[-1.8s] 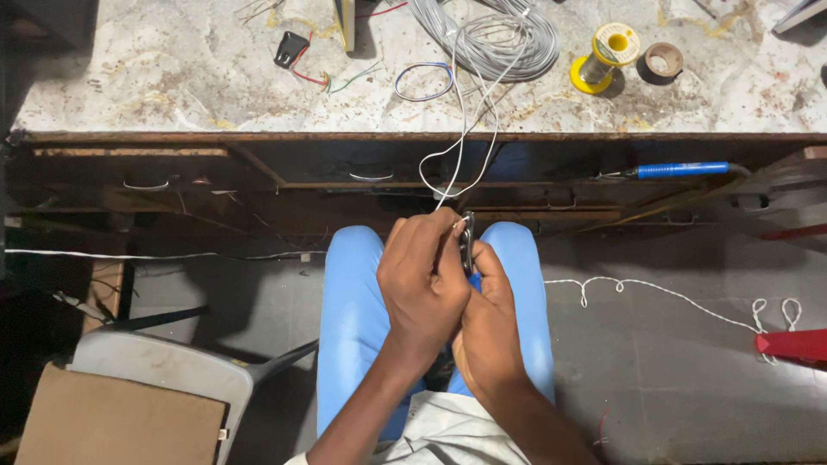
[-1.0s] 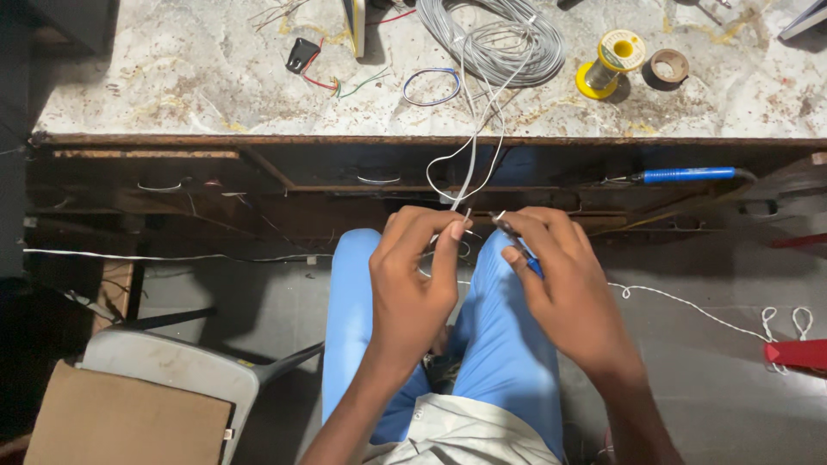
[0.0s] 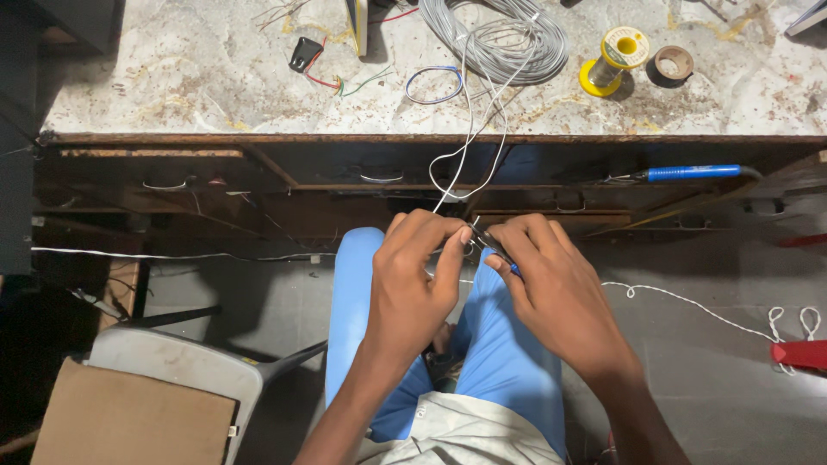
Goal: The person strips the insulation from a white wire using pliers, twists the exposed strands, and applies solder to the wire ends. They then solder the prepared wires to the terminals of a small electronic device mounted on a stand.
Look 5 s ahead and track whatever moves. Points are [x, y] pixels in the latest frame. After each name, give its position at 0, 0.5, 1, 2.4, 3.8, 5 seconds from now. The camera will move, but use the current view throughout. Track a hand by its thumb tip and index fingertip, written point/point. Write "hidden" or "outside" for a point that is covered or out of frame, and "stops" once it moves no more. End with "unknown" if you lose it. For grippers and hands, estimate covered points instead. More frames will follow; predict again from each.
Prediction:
blue-handled wire stripper pliers: [500, 252] [512, 262] [628, 207] [738, 55] stops
left hand: [461, 236]/[462, 229] [481, 241]/[468, 240] [446, 218]/[447, 219] [476, 249]/[474, 245] [477, 258]/[478, 248] [481, 264]/[482, 258]
right hand: [491, 262]/[492, 232] [488, 267]/[485, 254] [599, 201]/[593, 198] [504, 255]/[498, 266] [521, 263]/[513, 298] [512, 272]/[502, 293]

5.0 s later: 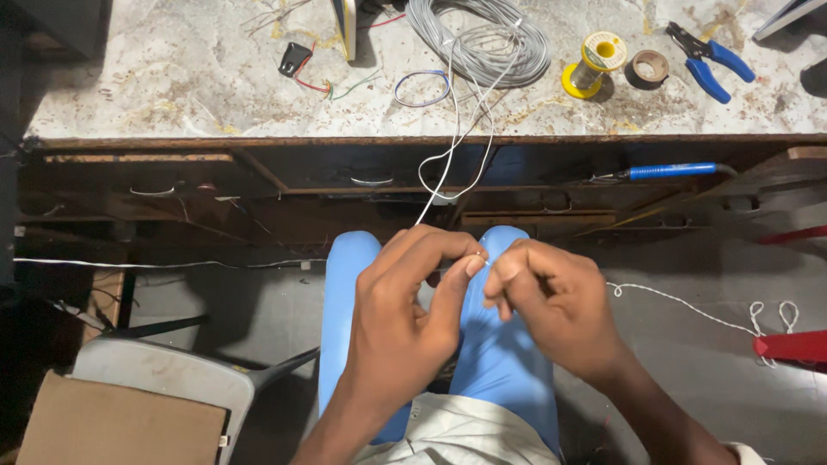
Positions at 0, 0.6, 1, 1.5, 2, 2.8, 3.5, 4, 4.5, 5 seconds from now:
white wire: [443, 178] [446, 181] [442, 178] [419, 176] stops
left hand: [473, 260]/[474, 254] [478, 264]/[478, 255] [476, 258]/[474, 250] [471, 251]/[471, 230] [472, 273]/[485, 239] [464, 275]/[482, 240] [469, 270]/[482, 239] [473, 270]/[481, 240] stops
right hand: [503, 269]/[493, 289] [508, 261]/[499, 283] [492, 271]/[496, 255] [513, 259]/[522, 231] [508, 252]/[509, 287] [517, 272]/[523, 252] [516, 276]/[529, 249] [513, 277]/[527, 249] [520, 256]/[522, 287] [513, 250]/[507, 283]

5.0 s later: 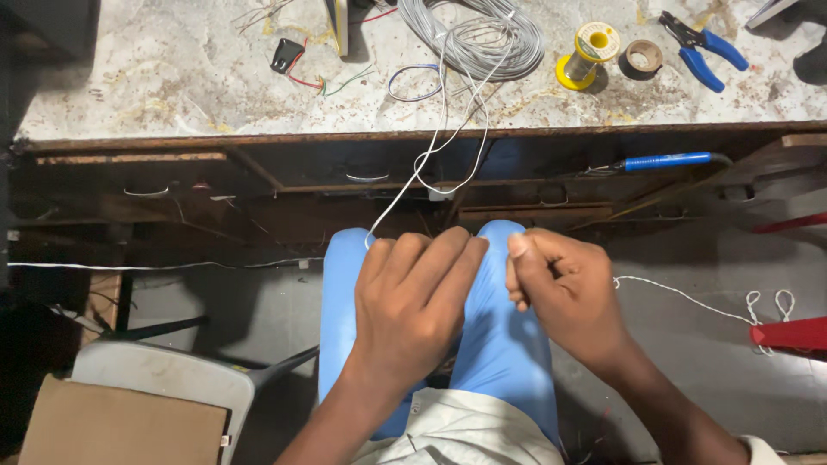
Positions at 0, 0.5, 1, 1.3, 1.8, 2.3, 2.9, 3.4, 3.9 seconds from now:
white wire: [415, 174] [413, 173] [432, 178] [435, 179] [445, 228] [436, 209] [413, 161] [462, 157] [458, 158]
round yellow flux tin: hidden hidden outside outside outside outside [490, 180] [510, 214] [508, 217]
left hand: [467, 269]/[479, 238] [456, 266]/[468, 235] [397, 243]/[397, 231] [383, 252]/[385, 249] [419, 271]/[424, 270] unknown
right hand: [509, 243]/[504, 276] [499, 240]/[504, 260] [501, 119]/[508, 119] [546, 44]/[554, 48] outside outside [464, 221]/[522, 132] [497, 252]/[538, 164] [501, 253]/[536, 171]

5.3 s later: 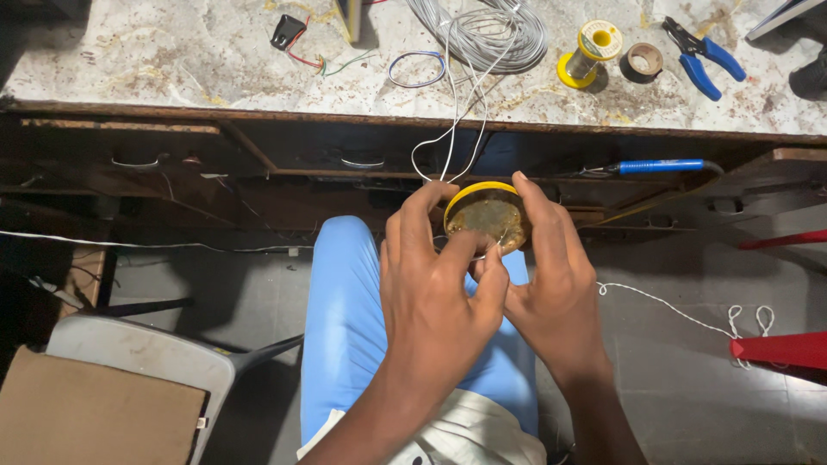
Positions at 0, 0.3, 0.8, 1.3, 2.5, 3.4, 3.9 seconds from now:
white wire: [450, 155] [451, 156] [472, 157] [467, 171] [439, 172] stops
round yellow flux tin: [487, 218] [487, 217] [500, 210] [505, 204] [476, 221] [459, 229] [478, 220]
left hand: [493, 265]/[482, 240] [493, 262]/[489, 245] [488, 254]/[484, 246] [469, 254]/[461, 267] [453, 236]/[446, 252] stops
right hand: [480, 259]/[521, 177] [475, 259]/[522, 176] [486, 250]/[539, 168] [480, 238]/[545, 167] [467, 244]/[517, 195] [459, 250]/[488, 213] [465, 240]/[517, 199]

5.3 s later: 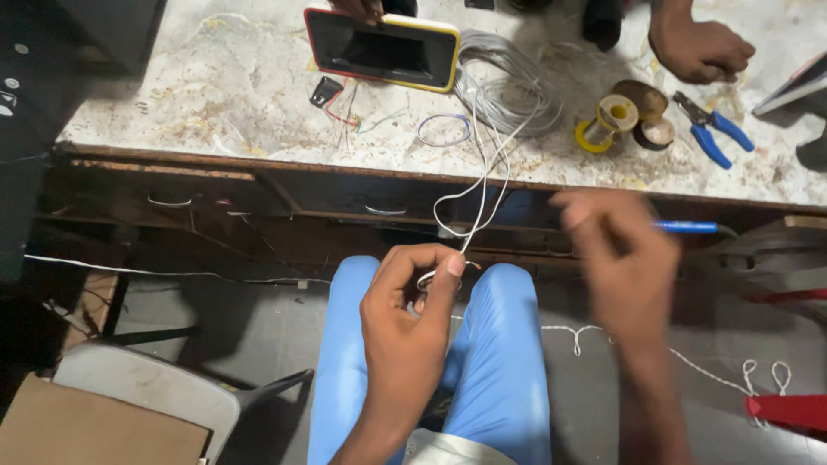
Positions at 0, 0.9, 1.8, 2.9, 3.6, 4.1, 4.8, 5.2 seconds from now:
white wire: [481, 207] [479, 217] [478, 219] [476, 224] [476, 227] [474, 231] [476, 218] [481, 185]
round yellow flux tin: [642, 99] [642, 99] [642, 99] [642, 99] [642, 99] [642, 99] [676, 77] [479, 280]
left hand: [455, 263]/[457, 266] [476, 283]/[476, 283] [476, 286]/[476, 283] [497, 302]/[493, 294] [500, 304]/[499, 302] [485, 307]/[482, 307] [457, 290]/[458, 298] [419, 209]/[445, 214]
right hand: [583, 206]/[579, 201] [517, 301]/[522, 277] [526, 312]/[508, 277] [524, 296]/[518, 278] [597, 289]/[515, 279] [631, 267]/[568, 247] [641, 103]/[731, 47] [473, 331]/[556, 219]

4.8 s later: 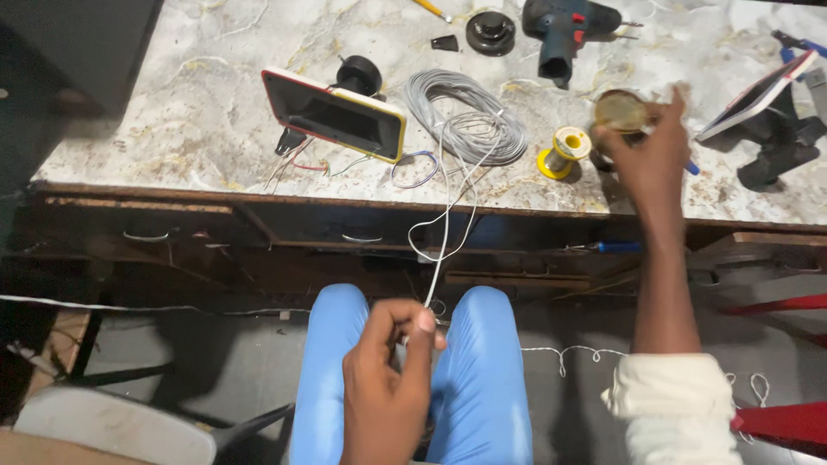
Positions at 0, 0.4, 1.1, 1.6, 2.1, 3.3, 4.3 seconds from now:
white wire: [443, 245] [445, 215] [449, 228] [446, 215] [446, 222] [461, 211] [412, 250]
round yellow flux tin: [623, 111] [441, 305] [391, 269] [401, 282] [449, 331] [448, 320] [636, 71]
left hand: [426, 316]/[429, 323] [387, 239]/[412, 242] [343, 221]/[372, 218] [353, 229]/[377, 228] [415, 253]/[435, 264] [403, 240]/[428, 250] [317, 242]/[328, 253]
right hand: [596, 134]/[668, 84] [443, 355]/[512, 245] [447, 385]/[433, 333] [455, 380]/[473, 278] [458, 354]/[466, 258] [483, 331]/[528, 254] [613, 105]/[664, 76]

